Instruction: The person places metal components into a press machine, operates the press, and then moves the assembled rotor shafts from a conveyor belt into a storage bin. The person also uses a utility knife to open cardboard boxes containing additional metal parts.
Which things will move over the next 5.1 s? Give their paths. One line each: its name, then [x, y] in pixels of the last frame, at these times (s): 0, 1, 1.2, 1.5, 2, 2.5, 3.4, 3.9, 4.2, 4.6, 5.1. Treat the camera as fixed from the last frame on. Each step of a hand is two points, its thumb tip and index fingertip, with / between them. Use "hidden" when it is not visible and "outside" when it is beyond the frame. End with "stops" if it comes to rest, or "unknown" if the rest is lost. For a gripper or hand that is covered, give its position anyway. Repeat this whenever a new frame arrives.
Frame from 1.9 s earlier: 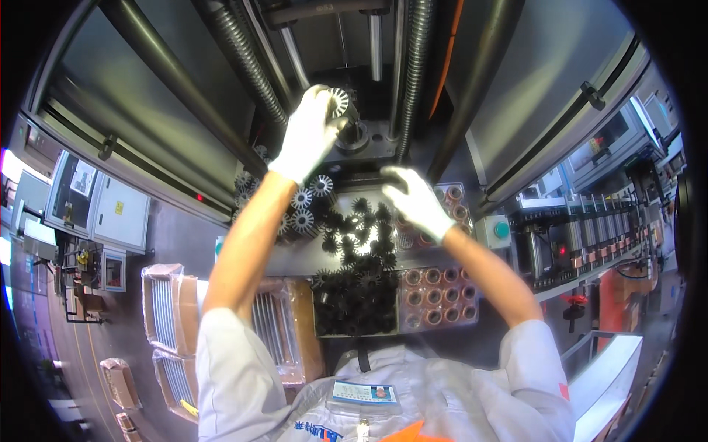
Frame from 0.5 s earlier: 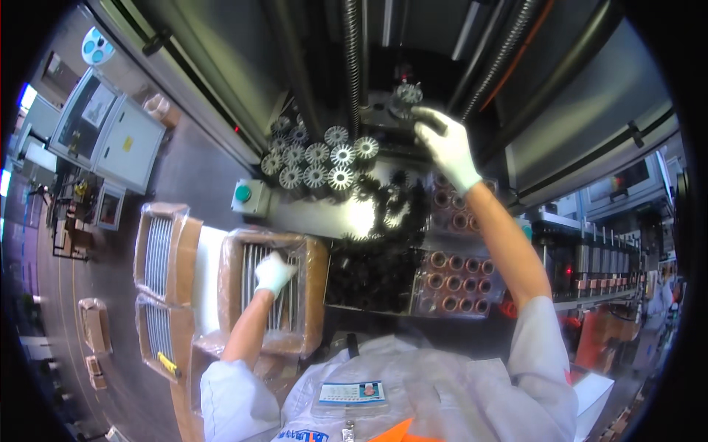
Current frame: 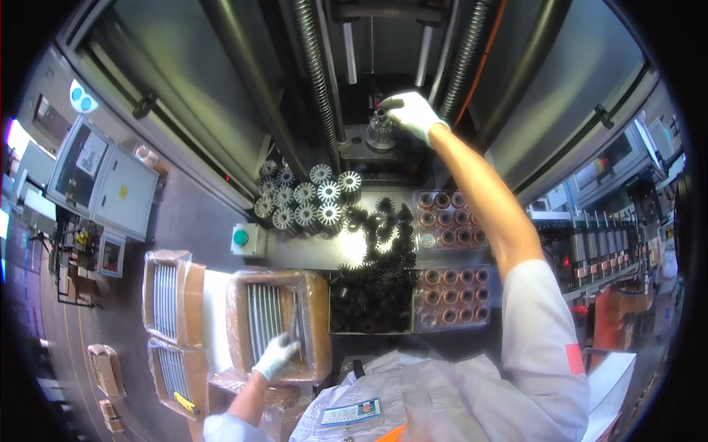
steel shaft: [297, 331] [366, 43] [376, 39] [392, 59] hidden hidden hidden hidden hidden hidden hidden
copper commutator ring: hidden hidden hidden hidden hidden [443, 291] outside [277, 439] [272, 440] outside [270, 439]
pair of slotted steel rotor cores: hidden hidden hidden hidden hidden hidden [228, 418] [245, 401] [242, 400] [231, 420] [260, 276]
left hand: [299, 344]/[297, 339] [384, 45]/[374, 58] [393, 30]/[385, 48] [399, 105]/[371, 76] [434, 322]/[437, 308] [447, 315]/[442, 302] outside [284, 440]/outside [281, 440]/outside outside [274, 441]/[268, 440]
right hand: [392, 113]/[381, 104] [508, 298]/[506, 288] [514, 302]/[513, 292] [547, 236]/[551, 217] [510, 246]/[504, 231] [484, 287]/[479, 276] [276, 416]/[259, 409] [257, 399]/[244, 394] [255, 403]/[244, 396] [244, 422]/[242, 421] [262, 278]/[263, 262]

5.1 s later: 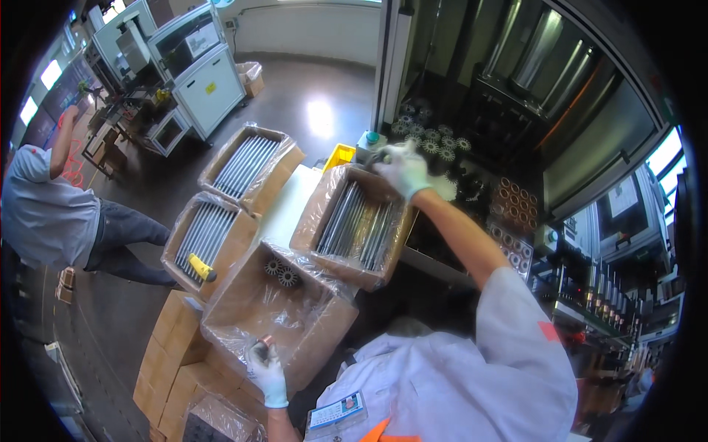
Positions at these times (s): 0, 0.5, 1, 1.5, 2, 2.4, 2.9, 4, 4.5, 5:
slotted steel rotor core: hidden hidden hidden hidden hidden hidden hidden [488, 143] [588, 278] hidden
steel shaft: hidden hidden hidden hidden hidden hidden hidden [500, 133] [593, 273] hidden
copper commutator ring: [265, 343] [269, 340] [275, 335] [283, 332] [283, 333] [262, 339] [375, 273] [443, 150] [458, 133] [457, 141]
pair of slotted steel rotor cores: [383, 158] [398, 153] hidden hidden hidden hidden hidden hidden hidden hidden
pair of slotted steel rotor cores: [281, 273] [281, 273] [275, 263] [288, 266] [293, 270] [269, 272] [425, 171] hidden hidden hidden
left hand: [269, 346]/[262, 344] [275, 344]/[267, 343] [278, 342]/[270, 343] [283, 339]/[274, 339] [281, 340]/[274, 338] [267, 343]/[260, 341] [390, 275]/[381, 271] [459, 150]/[455, 145] [469, 140]/[469, 134] [476, 155]/[470, 138]
right hand: [375, 166]/[381, 156] [398, 147]/[399, 133] [288, 275]/[288, 271] [300, 266]/[296, 263] [297, 280]/[282, 273] [273, 295]/[273, 272] [415, 183]/[422, 174] [481, 154]/[486, 137] [582, 277]/[592, 279] [583, 273]/[591, 267]

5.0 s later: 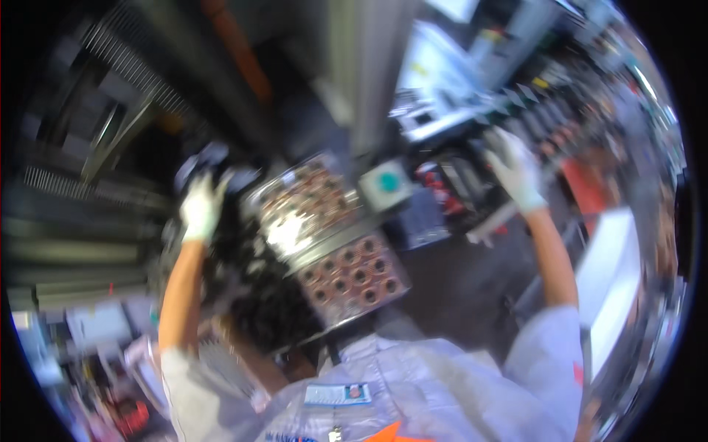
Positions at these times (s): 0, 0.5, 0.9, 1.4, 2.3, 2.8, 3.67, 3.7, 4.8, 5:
copper commutator ring: [208, 177] [234, 156] [234, 156] hidden hidden hidden hidden hidden hidden hidden
black toothed end cap: hidden [248, 238] [245, 240] [257, 240] [178, 154] hidden hidden hidden hidden hidden
slotted steel rotor core: hidden hidden hidden [204, 289] [141, 206] [189, 160] [181, 166] stops
black toothed end cap: hidden hidden hidden hidden hidden [242, 244] [216, 250] [211, 242] [171, 160] [171, 160]
steel shaft: hidden hidden hidden hidden hidden hidden hidden hidden [142, 162] [123, 119]
left hand: [226, 182]/[206, 171] [173, 248]/[159, 228] [191, 307]/[177, 291] [216, 294]/[207, 281] [159, 207]/[142, 206] [197, 165]/[187, 154] [228, 332]/[224, 327] [229, 334]/[222, 326] [162, 180]/[165, 175] [137, 121]/[140, 117]
right hand: [489, 154]/[495, 132] [259, 253]/[247, 244] [253, 248]/[245, 249] [261, 245]/[248, 236] [203, 177]/[195, 165] [252, 243]/[251, 241] [221, 241]/[212, 230] [218, 234]/[208, 222] [220, 182]/[202, 168] [331, 232]/[317, 219]

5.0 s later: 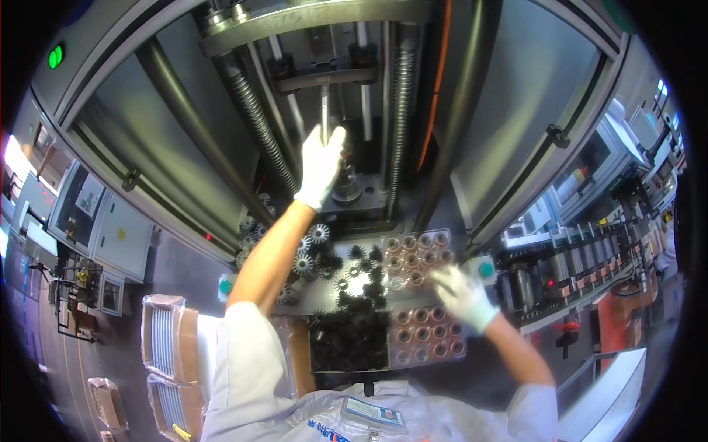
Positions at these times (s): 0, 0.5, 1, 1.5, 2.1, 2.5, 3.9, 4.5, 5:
yellow utility knife: [181, 433] [181, 433] [181, 433] [181, 433] [181, 433] [179, 427] outside outside outside
left hand: [340, 127]/[339, 126] [346, 103]/[338, 106] [196, 387]/[185, 380] [249, 437]/[244, 435] outside outside outside outside outside
right hand: [439, 288]/[433, 275] [499, 298]/[497, 285] [490, 263]/[482, 253] [423, 310]/[415, 299] outside/[173, 433] [196, 433]/[188, 430] outside outside outside

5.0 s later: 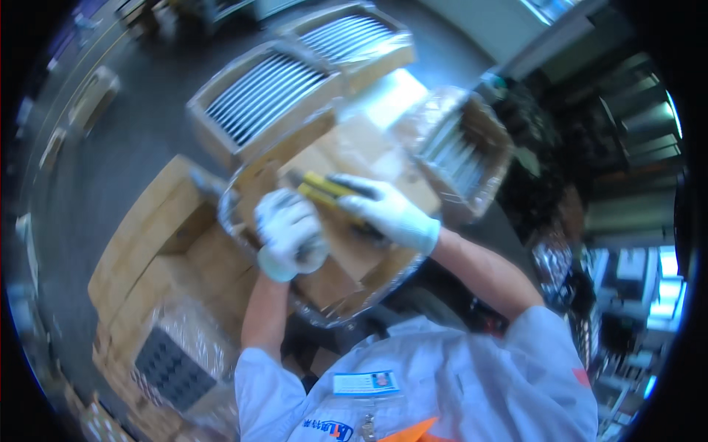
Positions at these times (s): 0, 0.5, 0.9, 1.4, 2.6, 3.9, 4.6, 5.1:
yellow utility knife: [323, 189] [388, 183] [388, 183] [388, 183] hidden hidden hidden hidden
strip of clear packing tape: [337, 263] [492, 165] hidden hidden hidden hidden hidden hidden
copper commutator ring: hidden hidden [549, 265] [575, 232] [557, 134] [561, 139] [568, 144] hidden
black toothed end cap: hidden hidden hidden hidden hidden hidden [541, 155] [576, 183]
slotted steel rotor core: hidden hidden hidden hidden hidden hidden [517, 114] [516, 133]
left hand: [324, 237]/[312, 236] [427, 149]/[426, 118] [537, 271]/[543, 267] [568, 237]/[567, 228] [551, 135]/[549, 130] [551, 143]/[556, 139] [514, 132]/[525, 122] [505, 139]/[520, 135]
right hand: [340, 204]/[328, 181] [481, 227]/[485, 187] [577, 227]/[573, 220] [566, 138]/[578, 143] [579, 300]/[583, 308] [564, 253]/[570, 245] [542, 164]/[541, 159] [577, 191]/[576, 182]

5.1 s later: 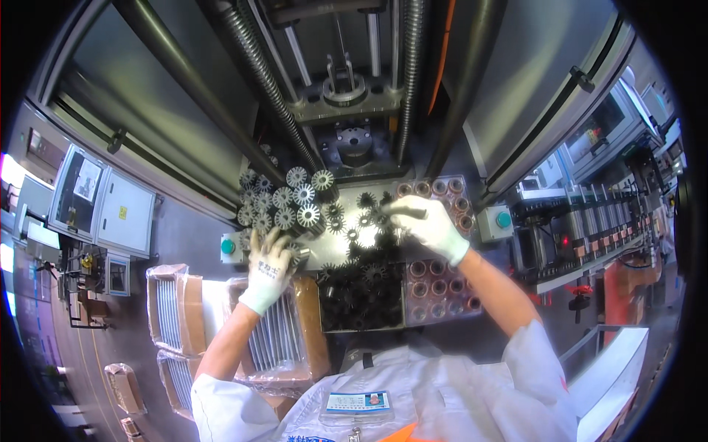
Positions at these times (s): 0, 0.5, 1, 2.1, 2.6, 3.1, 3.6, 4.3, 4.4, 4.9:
black toothed end cap: [386, 213] [354, 115] hidden hidden hidden hidden hidden hidden hidden hidden
slotted steel rotor core: [289, 254] [298, 214] [336, 115] [353, 128] stops
black toothed end cap: hidden hidden hidden [387, 217] [357, 112] hidden hidden hidden hidden hidden
steel shaft: hidden hidden hidden [281, 316] [292, 331] [261, 226] [353, 48] [406, 73] stops
left hand: [290, 268]/[291, 256] [299, 233]/[283, 221] [339, 129]/[325, 118] [286, 305]/[275, 294] [299, 343]/[298, 337] [286, 248]/[280, 239] [335, 65]/[330, 84] [356, 152]/[352, 128] [380, 244]/[379, 221] [456, 315]/[462, 302]
right hand: [395, 222]/[385, 211] [366, 113]/[359, 102] [364, 189]/[364, 175] [388, 220]/[381, 209] [362, 108]/[357, 100] [365, 122]/[349, 103] [426, 213]/[416, 201] [516, 217]/[514, 202] [503, 230]/[495, 218] [524, 252]/[530, 230]

